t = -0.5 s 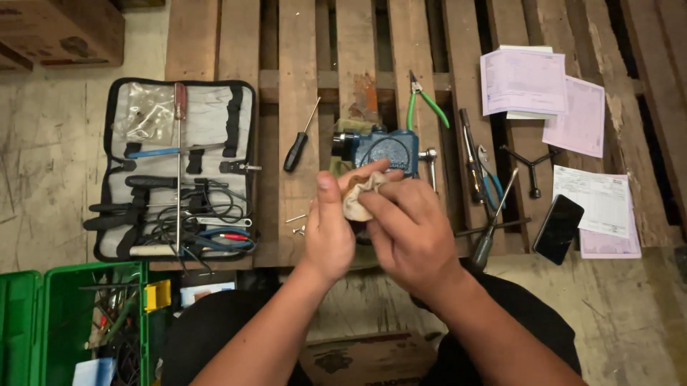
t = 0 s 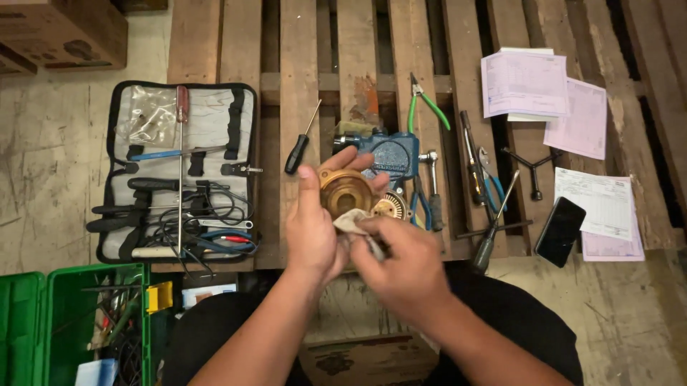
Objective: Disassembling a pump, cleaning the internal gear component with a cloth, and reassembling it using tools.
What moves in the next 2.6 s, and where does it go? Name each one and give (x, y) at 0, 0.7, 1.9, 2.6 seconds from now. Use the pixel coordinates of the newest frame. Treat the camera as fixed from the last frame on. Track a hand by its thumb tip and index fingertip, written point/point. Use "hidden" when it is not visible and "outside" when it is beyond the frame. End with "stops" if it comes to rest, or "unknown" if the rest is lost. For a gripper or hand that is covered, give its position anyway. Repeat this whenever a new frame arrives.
round brass pump cover: (347, 195) (345, 194) (371, 237) (364, 226)
off-white cleaning cloth: (357, 226) (380, 246) (383, 217) (406, 221)
left hand: (301, 169)/(354, 151) (302, 164)/(350, 148) (346, 208)/(380, 183) (312, 194)/(371, 160)
right hand: (359, 238)/(358, 229) (398, 219)/(396, 206) (390, 217)/(375, 210) (413, 210)/(398, 201)

